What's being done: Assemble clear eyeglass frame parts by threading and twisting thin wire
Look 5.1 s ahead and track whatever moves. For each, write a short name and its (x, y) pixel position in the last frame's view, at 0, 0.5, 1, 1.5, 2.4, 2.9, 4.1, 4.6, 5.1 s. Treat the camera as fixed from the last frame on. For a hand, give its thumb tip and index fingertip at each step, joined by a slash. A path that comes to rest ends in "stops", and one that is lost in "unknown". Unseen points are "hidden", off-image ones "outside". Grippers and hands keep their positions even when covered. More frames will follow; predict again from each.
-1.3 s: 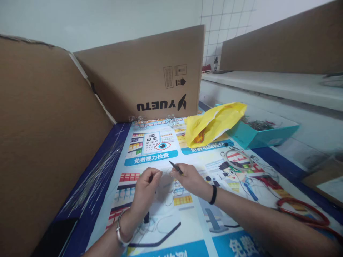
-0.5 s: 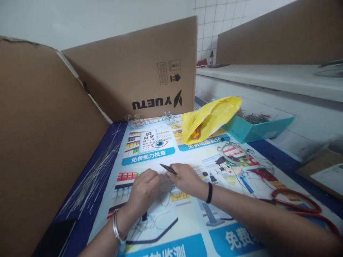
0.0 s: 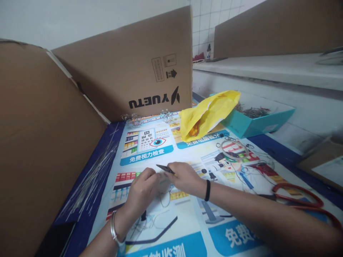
thin wire eyeglass frame piece: (163, 183) (164, 185) (165, 188) (166, 191) (164, 191) (165, 194) (162, 184) (157, 180) (157, 182)
left hand: (157, 178)/(161, 180) (157, 181)/(163, 180) (158, 187)/(161, 190) (158, 186)/(165, 185) (157, 177)/(160, 181) (157, 185)/(165, 186) (156, 171)/(158, 171) (149, 169)/(151, 168) (151, 172)/(154, 172)
right hand: (166, 173)/(169, 175) (167, 176)/(169, 177) (169, 177)/(169, 179) (169, 177)/(169, 179) (168, 176)/(170, 179) (170, 179)/(170, 181) (166, 174)/(167, 176) (164, 175)/(170, 169) (167, 176)/(173, 169)

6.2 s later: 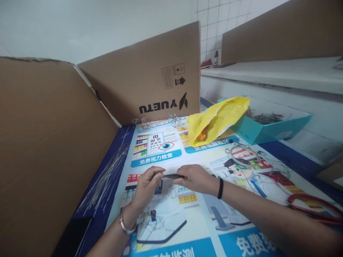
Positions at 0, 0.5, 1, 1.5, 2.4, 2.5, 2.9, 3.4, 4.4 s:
needle-nose pliers with yellow handles: (180, 176) (181, 175) (182, 181) (181, 181) (179, 177) (179, 176) (180, 175) (184, 169) (180, 180)
thin wire eyeglass frame piece: (168, 187) (168, 187) (170, 194) (170, 194) (167, 185) (167, 185) (167, 184) (173, 187) (165, 196)
left hand: (161, 173)/(164, 172) (162, 172)/(161, 171) (166, 179)/(165, 172) (166, 179)/(165, 174) (162, 173)/(162, 174) (161, 171)/(162, 174) (163, 172)/(163, 175) (171, 179)/(171, 180) (165, 178)/(165, 180)
right hand: (174, 181)/(178, 180) (175, 179)/(182, 180) (176, 188)/(180, 185) (175, 188)/(183, 186) (173, 180)/(182, 181) (174, 178)/(182, 181) (174, 176)/(183, 180) (177, 169)/(185, 176) (175, 187)/(185, 189)

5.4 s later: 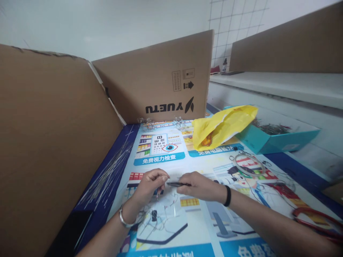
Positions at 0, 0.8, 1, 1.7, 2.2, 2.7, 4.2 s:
needle-nose pliers with yellow handles: (182, 184) (182, 182) (182, 184) (181, 186) (180, 187) (175, 188) (180, 182)
thin wire eyeglass frame piece: (169, 197) (170, 198) (170, 198) (169, 198) (168, 199) (163, 201) (165, 185)
right hand: (178, 191)/(186, 194) (178, 188)/(185, 192) (178, 190)/(186, 194) (177, 192)/(184, 198) (176, 192)/(181, 199) (173, 193)/(178, 203) (176, 185)/(184, 190)

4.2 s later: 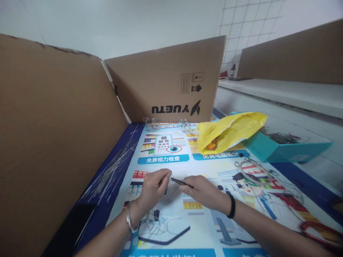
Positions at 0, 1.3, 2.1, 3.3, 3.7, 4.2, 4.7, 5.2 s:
needle-nose pliers with yellow handles: (185, 184) (190, 182) (189, 167) (179, 170) (183, 166) (180, 173) (180, 174) (187, 166)
thin wire eyeglass frame piece: (169, 186) (175, 184) (175, 181) (171, 176) (173, 177) (174, 183) (176, 184) (175, 186)
left hand: (169, 175)/(172, 174) (167, 169)/(171, 170) (169, 168)/(171, 172) (167, 166)/(169, 166) (166, 166)/(169, 166) (169, 177)/(170, 170) (164, 178)/(170, 176) (160, 167)/(162, 162)
right hand: (180, 186)/(188, 193) (182, 175)/(179, 181) (180, 173)/(181, 171) (174, 179)/(170, 171) (176, 175)/(174, 166) (181, 178)/(177, 175) (181, 178)/(176, 175) (182, 168)/(180, 164)

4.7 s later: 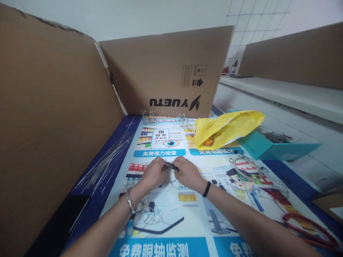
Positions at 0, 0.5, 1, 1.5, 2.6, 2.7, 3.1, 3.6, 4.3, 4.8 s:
needle-nose pliers with yellow handles: (176, 168) (184, 160) (180, 170) (178, 173) (183, 160) (183, 160) (182, 160) (181, 162) (181, 163) (173, 184)
thin wire eyeglass frame piece: (171, 178) (171, 180) (170, 180) (170, 181) (175, 175) (175, 174) (174, 173) (168, 168) (162, 165) (161, 167)
left hand: (160, 171)/(167, 170) (156, 160)/(159, 156) (161, 179)/(165, 176) (160, 176)/(166, 175) (171, 184)/(174, 164) (174, 187)/(176, 163) (175, 184)/(176, 165) (163, 166)/(163, 155) (151, 157)/(154, 156) (153, 166)/(155, 166)
right hand: (177, 172)/(172, 169) (179, 162)/(177, 159) (175, 173)/(173, 168) (176, 176)/(174, 175) (179, 162)/(176, 159) (179, 162)/(177, 159) (178, 163)/(177, 160) (176, 165)/(174, 162) (177, 165)/(175, 163) (176, 185)/(164, 183)

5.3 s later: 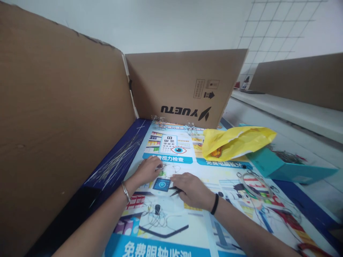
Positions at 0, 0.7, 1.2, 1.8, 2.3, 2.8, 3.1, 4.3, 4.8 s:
needle-nose pliers with yellow handles: (180, 190) (183, 183) (180, 184) (186, 173) (181, 179) (182, 177) (189, 166) (194, 168) (194, 168)
left hand: (158, 168)/(162, 169) (168, 171)/(172, 163) (171, 181)/(176, 169) (163, 164)/(166, 160) (163, 179)/(171, 166) (163, 178)/(169, 163) (157, 159)/(159, 157) (165, 168)/(171, 167) (162, 166)/(169, 168)
right hand: (182, 193)/(170, 185) (185, 186)/(175, 177) (183, 186)/(175, 179) (184, 175)/(177, 169) (182, 181)/(175, 177) (183, 179)/(174, 172) (186, 166)/(187, 169) (173, 170)/(172, 168) (172, 166)/(170, 168)

